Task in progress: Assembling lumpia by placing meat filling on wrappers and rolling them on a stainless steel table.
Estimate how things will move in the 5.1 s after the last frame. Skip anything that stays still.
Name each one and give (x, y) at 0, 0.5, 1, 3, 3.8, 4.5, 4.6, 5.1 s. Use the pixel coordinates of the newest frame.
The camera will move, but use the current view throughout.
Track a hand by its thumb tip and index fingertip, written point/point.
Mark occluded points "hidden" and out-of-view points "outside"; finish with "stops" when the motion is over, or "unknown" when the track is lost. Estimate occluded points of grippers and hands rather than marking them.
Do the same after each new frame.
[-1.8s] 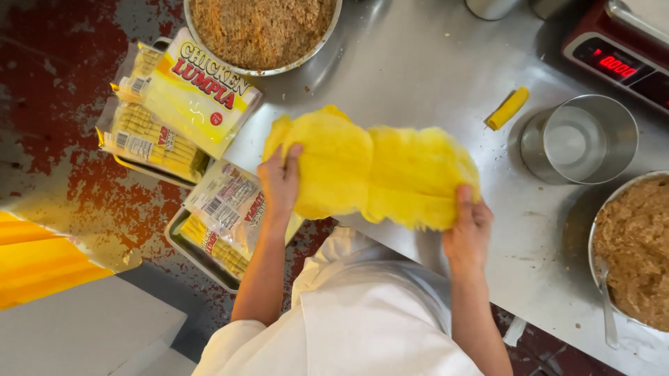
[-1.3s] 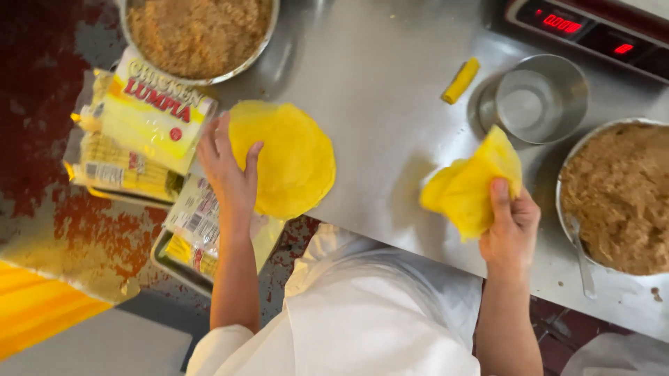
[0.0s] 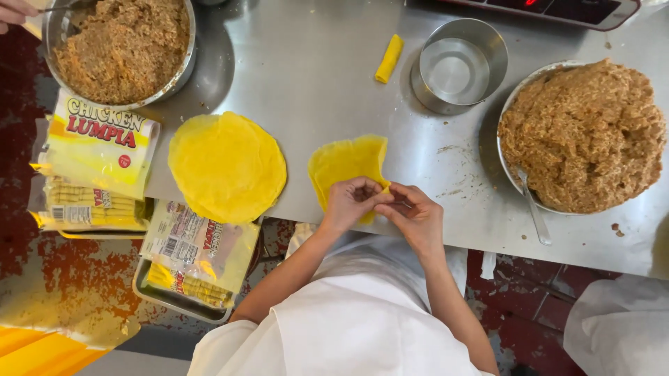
yellow lumpia wrapper: (347, 172) (353, 186) (362, 194) (368, 201) (382, 219) (385, 208) (391, 211) (417, 192)
left hand: (389, 197)/(383, 192) (370, 189)/(375, 180) (368, 186)/(359, 180) unknown
right hand: (376, 210)/(389, 185) (385, 199)/(390, 181) (398, 200)/(389, 189) (392, 191)/(395, 187) (413, 196)/(407, 193) (402, 209)/(416, 181) (405, 195)/(413, 186) (448, 174)/(437, 165)

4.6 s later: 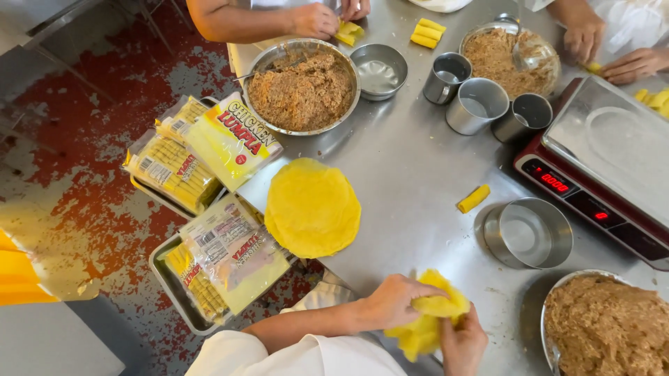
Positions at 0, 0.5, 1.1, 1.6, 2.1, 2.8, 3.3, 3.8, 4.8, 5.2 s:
yellow lumpia wrapper: (426, 316) (467, 312) (450, 295) (441, 280) (441, 277) (434, 283) (436, 286) (429, 284) stops
torn yellow lumpia wrapper: hidden (402, 250) (374, 228) (365, 233) (331, 200) (322, 193) stops
metal fork: outside outside outside outside outside outside outside outside outside (561, 362)
left hand: (419, 307)/(446, 295) (385, 226)/(388, 239) (360, 218)/(361, 204) (403, 274)/(402, 271) (328, 184)/(326, 165) (412, 310)/(414, 304) (416, 304)/(422, 282) (415, 352)/(436, 325) (395, 314)/(441, 334) (392, 313)/(443, 336)
right hand: (442, 310)/(450, 306) (503, 310)/(490, 298) (466, 297)/(487, 292) (417, 270)/(427, 248) (401, 265)/(433, 237) (449, 327)/(450, 321) (483, 269)/(490, 260) (424, 268)/(440, 245) outside outside

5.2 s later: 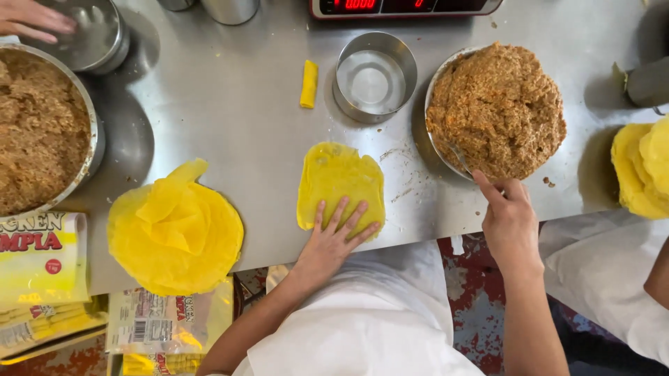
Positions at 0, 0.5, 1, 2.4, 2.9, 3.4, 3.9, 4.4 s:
yellow lumpia wrapper: (341, 190) (341, 190) (341, 190) (341, 190) (341, 190) (344, 172) (341, 174) (344, 196)
metal fork: (467, 169) (461, 178) (475, 176) hidden (468, 176) (474, 187) stops
left hand: (334, 237)/(379, 224) (348, 250)/(377, 226) (347, 250)/(375, 225) (341, 246)/(329, 225) (342, 234)/(336, 234) (339, 188)/(337, 186) (330, 196)/(327, 194) (326, 226)/(328, 225)
right hand: (499, 201)/(477, 174) (490, 213)/(473, 193) (503, 210)/(486, 191) (484, 218)/(460, 201) (451, 198)/(458, 169) (351, 207)/(349, 200) (354, 197)/(353, 194) (373, 220)/(367, 217)

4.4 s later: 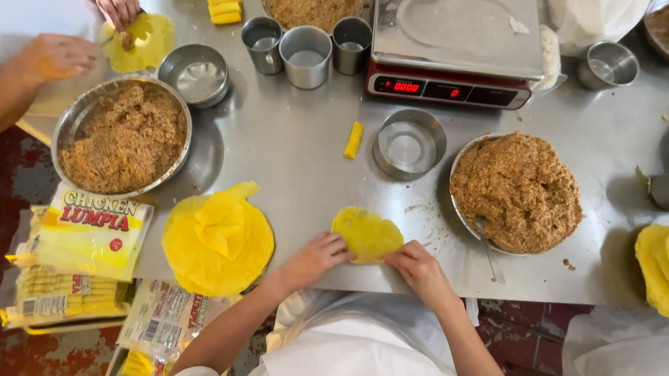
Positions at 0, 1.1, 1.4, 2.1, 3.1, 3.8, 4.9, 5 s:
left hand: (346, 258)/(348, 258) (369, 273)/(378, 261) (367, 248)/(375, 240) (363, 264)/(367, 256) (358, 241)/(362, 236) (370, 235)/(364, 236) (367, 247)/(379, 238) (368, 247)/(379, 239)
right hand: (390, 261)/(385, 258) (395, 269)/(393, 265) (383, 264)/(382, 250) (383, 266)/(372, 261) (380, 254)/(378, 246) (380, 240)/(381, 234) (379, 251)/(371, 219) (373, 246)/(364, 216)

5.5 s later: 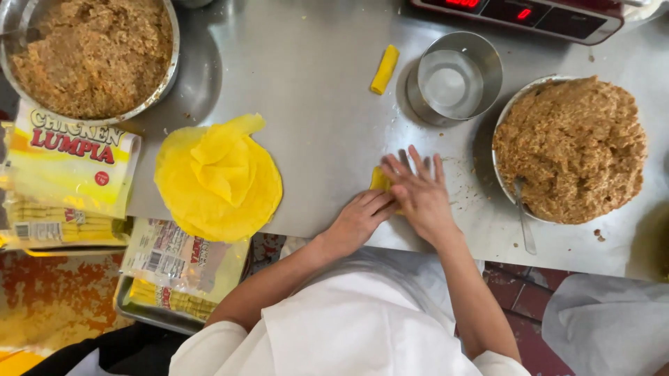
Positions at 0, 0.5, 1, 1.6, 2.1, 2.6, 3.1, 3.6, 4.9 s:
yellow lumpia wrapper: (385, 188) (392, 191) (394, 189) (395, 178) (389, 204) (368, 148) (387, 71) (381, 70) (381, 70)
torn yellow lumpia wrapper: (225, 161) (225, 161) (225, 161) (225, 161) (225, 161) (225, 161) (225, 161) (227, 158) (353, 179)
left hand: (389, 215)/(398, 206) (390, 202)/(393, 193) (395, 175)/(392, 165) (383, 184)/(390, 163) (380, 207)/(376, 196) (369, 153)/(369, 142) (382, 66)/(382, 71) (235, 176)/(231, 172) (322, 161)/(334, 145)
right hand: (392, 188)/(380, 165) (395, 206)/(398, 194) (399, 194)/(401, 185) (404, 186)/(403, 168) (399, 206)/(400, 199) (408, 220)/(408, 207) (409, 217)/(408, 210) (404, 214)/(403, 208) (425, 217)/(422, 211)

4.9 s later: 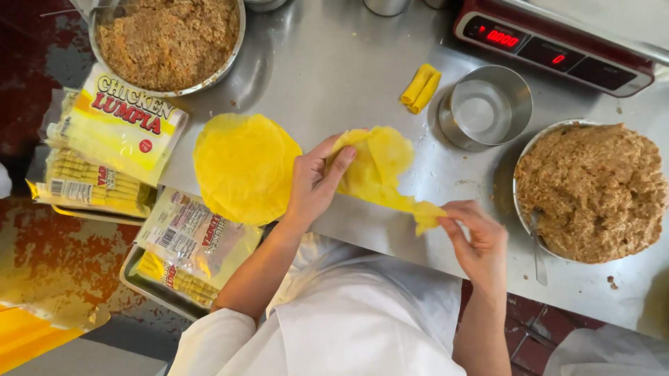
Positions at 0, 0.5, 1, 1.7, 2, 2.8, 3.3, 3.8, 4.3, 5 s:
torn yellow lumpia wrapper: (376, 170) (388, 202) (397, 214) (417, 168) (395, 192) (390, 192) stops
left hand: (353, 145)/(365, 134) (337, 186)/(351, 187) (403, 215)/(399, 208) (399, 206)/(411, 200) (392, 264)/(409, 238) (391, 258)/(403, 243) (416, 250)/(422, 220) (391, 246)/(423, 224) (392, 240)/(421, 228) (393, 238)/(419, 235)
right hand: (439, 220)/(437, 213) (461, 233)/(440, 221) (424, 226)/(427, 215) (435, 220)/(431, 215) (434, 215)/(431, 207) (427, 159)/(422, 160) (429, 186)/(420, 174) (442, 127)/(464, 113) (381, 197)/(385, 158) (415, 189)/(419, 157)

